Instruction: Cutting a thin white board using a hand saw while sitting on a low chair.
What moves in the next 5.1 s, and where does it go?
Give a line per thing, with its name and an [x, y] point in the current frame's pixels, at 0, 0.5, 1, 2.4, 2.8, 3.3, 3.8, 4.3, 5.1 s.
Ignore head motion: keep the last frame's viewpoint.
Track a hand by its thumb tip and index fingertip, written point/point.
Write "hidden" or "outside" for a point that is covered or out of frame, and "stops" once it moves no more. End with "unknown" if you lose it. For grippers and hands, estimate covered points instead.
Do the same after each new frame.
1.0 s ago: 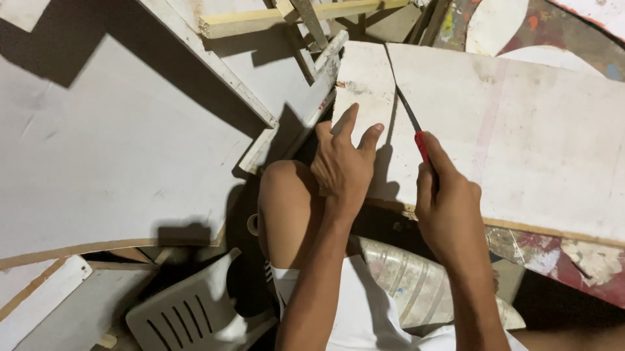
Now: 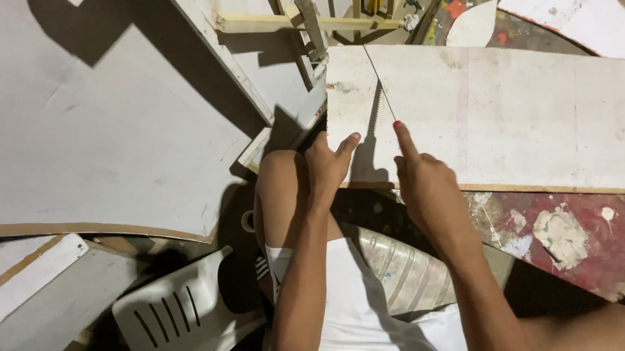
red-handled hand saw: [396, 124] [415, 134] [400, 118] [424, 111] [420, 126] [453, 152] [452, 141] [446, 137] [413, 126]
long thin white board: [483, 120] [482, 121] [479, 122] [466, 101] [472, 113] [477, 107] [473, 102] [475, 104] [466, 109]
left hand: [356, 134]/[334, 138] [358, 135]/[329, 136] [362, 135]/[338, 136] [363, 134]/[344, 133] [364, 134]/[340, 132] [362, 134]/[340, 127] [363, 136]/[331, 116] [362, 133]/[337, 126] [359, 133]/[328, 134]
right hand: [402, 161]/[398, 124] [420, 164]/[418, 131] [401, 141]/[400, 111] [436, 131]/[424, 113] [432, 148]/[430, 119] [468, 176]/[455, 146] [464, 166]/[454, 141] [460, 168]/[453, 138] [423, 152]/[423, 122]

